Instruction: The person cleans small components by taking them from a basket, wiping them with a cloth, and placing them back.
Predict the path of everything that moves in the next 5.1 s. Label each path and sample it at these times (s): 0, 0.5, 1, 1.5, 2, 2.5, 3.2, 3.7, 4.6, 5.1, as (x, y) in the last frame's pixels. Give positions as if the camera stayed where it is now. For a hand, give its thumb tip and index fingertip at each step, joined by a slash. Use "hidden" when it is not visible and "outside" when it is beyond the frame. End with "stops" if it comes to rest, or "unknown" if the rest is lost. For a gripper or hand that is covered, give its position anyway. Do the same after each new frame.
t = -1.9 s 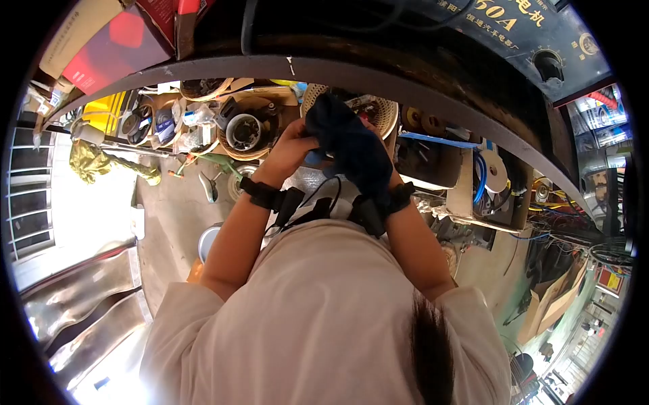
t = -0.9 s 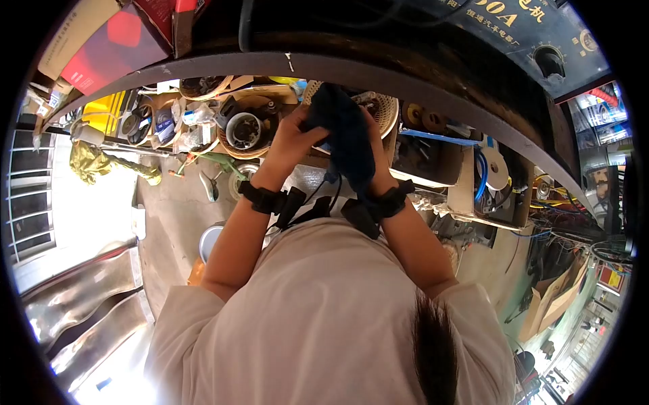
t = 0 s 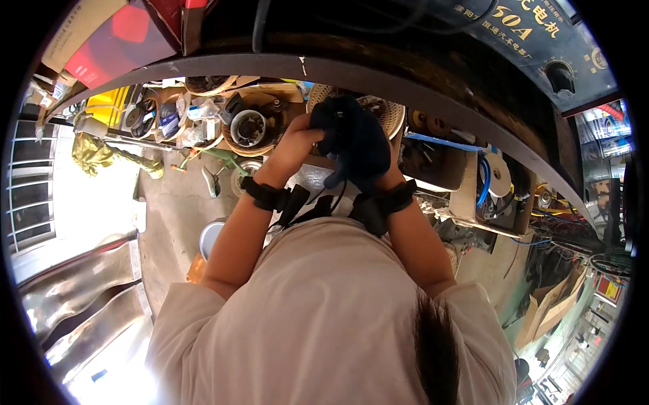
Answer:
dark blue cloth: (353, 139) (355, 138) (355, 140) (354, 147) (398, 135) (417, 145) (443, 175) (388, 154) (379, 149) (370, 153)
small shiny metal fitting: (340, 115) (343, 114) (344, 117) (332, 119) (239, 121) hidden hidden hidden hidden hidden
left hand: (319, 137)/(333, 118) (327, 136)/(340, 119) (315, 126)/(321, 110) (335, 127)/(330, 111) (244, 121)/(236, 117) (278, 118)/(272, 107) (334, 124)/(333, 123) (357, 123)/(358, 115) (354, 132)/(358, 123) (357, 138)/(344, 128)
right hand: (353, 124)/(343, 109) (364, 118)/(347, 103) (375, 114)/(348, 109) (367, 119)/(344, 118) (371, 126)/(377, 107) (406, 130)/(417, 116) (434, 162)/(447, 150) (362, 148)/(370, 125) (405, 131)/(381, 116) (353, 142)/(359, 125)

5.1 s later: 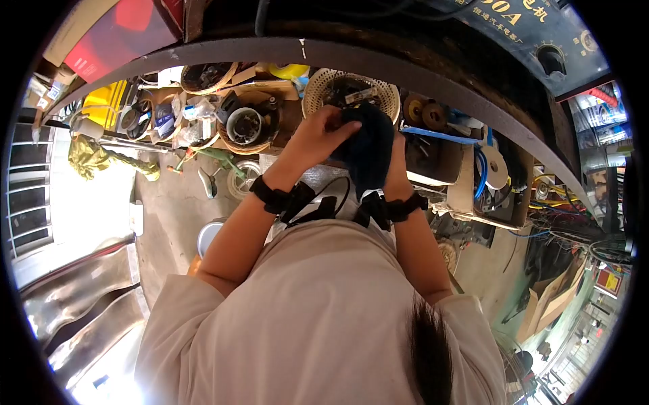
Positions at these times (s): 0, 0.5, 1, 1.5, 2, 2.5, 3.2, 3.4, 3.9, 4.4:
dark blue cloth: (367, 144) (367, 149) (348, 140) (356, 135) (393, 136) (441, 157) (454, 175) (441, 166) (380, 145) (356, 132)
small metal screw: hidden (324, 131) (317, 119) (301, 113) hidden hidden hidden hidden hidden hidden
small curved metal clip: hidden hidden hidden hidden hidden hidden hidden hidden (359, 118) (333, 116)
left hand: (354, 129)/(341, 120) (346, 129)/(344, 107) (329, 126)/(325, 104) (319, 111)/(317, 101) (256, 125)/(252, 124) (287, 113)/(285, 106) (327, 120)/(332, 108) (339, 112)/(344, 103) (338, 125)/(335, 101) (302, 112)/(316, 100)
right hand: (350, 133)/(356, 116) (341, 141)/(341, 111) (335, 130)/(334, 111) (354, 121)/(346, 104) (389, 120)/(387, 97) (433, 155)/(436, 131) (450, 168)/(455, 142) (432, 155)/(426, 128) (357, 147)/(358, 110) (346, 134)/(341, 106)

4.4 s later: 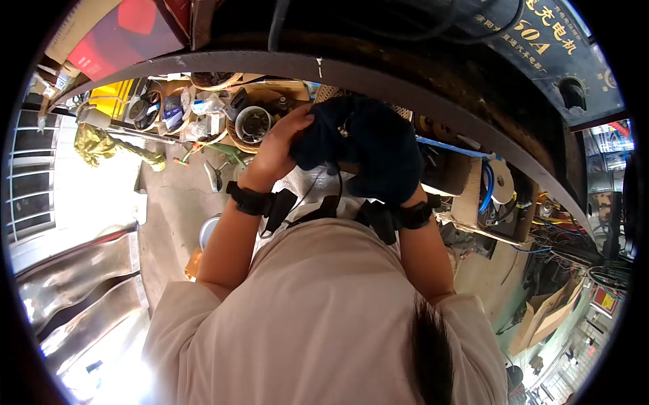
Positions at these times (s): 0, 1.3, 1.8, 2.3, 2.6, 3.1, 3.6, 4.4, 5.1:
dark blue cloth: (367, 144) (347, 153) (361, 154) (446, 159) (469, 181) (470, 191) (461, 185) (458, 191) (403, 161)
small curved metal clip: (345, 127) (326, 125) hidden hidden hidden hidden hidden hidden hidden
left hand: (313, 120)/(328, 108) (280, 106)/(281, 93) (276, 121)/(282, 119) (265, 129)/(259, 121) (340, 130)/(341, 122) (353, 125)/(355, 114) (339, 114)/(339, 103) (340, 116)/(341, 105) (374, 123)/(376, 110)
right hand: (356, 145)/(353, 117) (331, 150)/(326, 127) (348, 150)/(351, 127) (436, 150)/(446, 139) (453, 160)/(463, 155) (454, 162)/(472, 156) (486, 168)/(478, 136) (483, 178)/(471, 153) (381, 141)/(390, 118)

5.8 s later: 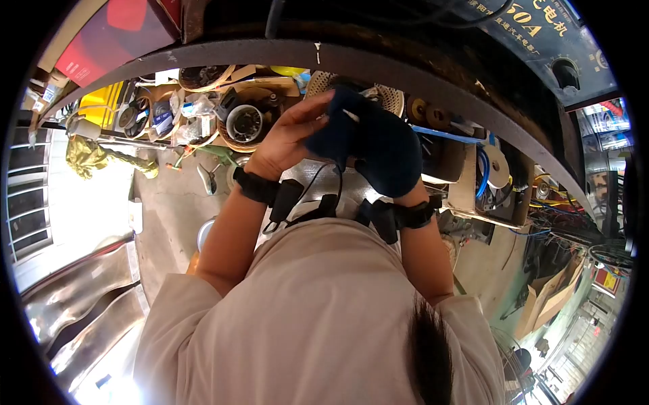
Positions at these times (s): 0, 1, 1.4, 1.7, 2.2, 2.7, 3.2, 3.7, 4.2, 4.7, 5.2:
dark blue cloth: (375, 144) (377, 149) (371, 146) (365, 149) (365, 152) (367, 156) (369, 153) (383, 143) (383, 145) (383, 150) (385, 156)
small white plastic piece: (351, 115) hidden hidden hidden hidden (357, 133) (348, 124) (361, 128) (364, 122) (368, 129) (372, 135)
left hand: (323, 125)/(336, 94) (355, 128)/(349, 123) (354, 122)/(356, 109) (342, 120)/(339, 110) (342, 118)/(336, 112) (342, 133)/(342, 122) (342, 123)/(344, 116) (360, 131)/(345, 134) (350, 130)/(344, 131) (354, 137)/(349, 132) (361, 142)/(357, 138)
right hand: (359, 141)/(357, 115) (345, 146)/(349, 124) (340, 131)/(344, 117) (341, 152)/(337, 130) (343, 152)/(339, 140) (334, 151)/(345, 131) (338, 147)/(340, 123) (352, 134)/(357, 115) (348, 133)/(368, 109) (356, 138)/(360, 124) (354, 144)/(365, 124)

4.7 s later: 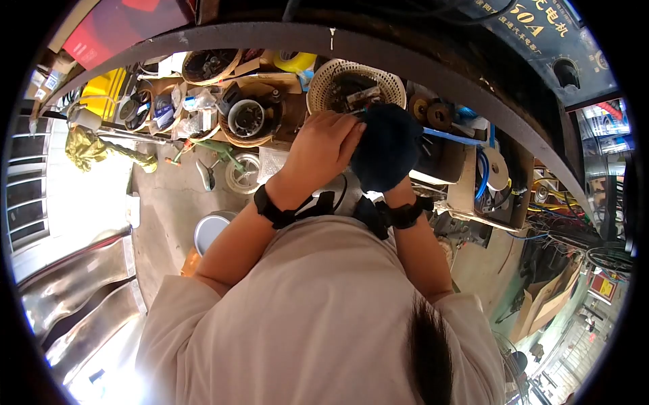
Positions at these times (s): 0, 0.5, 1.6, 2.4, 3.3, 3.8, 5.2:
dark blue cloth: (386, 146) (388, 152) (437, 146) (463, 186) (392, 145) (367, 131) (329, 131)
small white plastic piece: (373, 123) (377, 130) (326, 116) hidden hidden hidden hidden
left hand: (358, 131)/(353, 127) (365, 136)/(361, 132) (320, 119)/(320, 114) (326, 81)/(326, 73) (352, 115)/(354, 96) (326, 126)/(336, 104) (305, 125)/(299, 115)
right hand: (360, 133)/(364, 119) (357, 138)/(369, 119) (457, 135)/(458, 125) (459, 162)/(460, 155) (362, 135)/(364, 114) (356, 137)/(359, 108) (300, 128)/(296, 96)

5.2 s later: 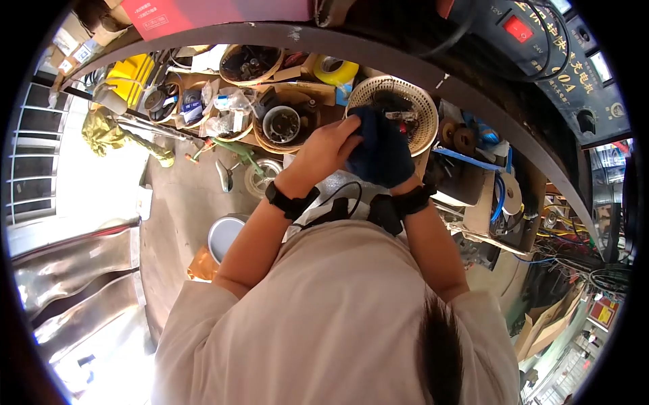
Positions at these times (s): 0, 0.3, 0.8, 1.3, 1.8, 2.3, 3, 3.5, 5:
dark blue cloth: (380, 148) (353, 145) (365, 149) (434, 173) (459, 178) (487, 199) (430, 159) (425, 141) (401, 148)
black oblong component: (389, 100) (389, 100) (389, 100) hidden hidden hidden (410, 129) (416, 142) (362, 119)
left hand: (359, 140)/(355, 129) (304, 111)/(298, 94) (276, 91)/(278, 88) (252, 69)/(247, 68) (363, 111)/(367, 101) (359, 97)/(359, 89) (398, 141)/(395, 120) (416, 157)/(409, 129) (368, 129)/(352, 105)
right hand: (352, 142)/(353, 111) (326, 140)/(324, 114) (349, 139)/(349, 133) (461, 154)/(438, 145) (493, 169)/(481, 156) (515, 175)/(504, 158) (403, 149)/(408, 130) (437, 120)/(425, 107) (382, 150)/(381, 116)

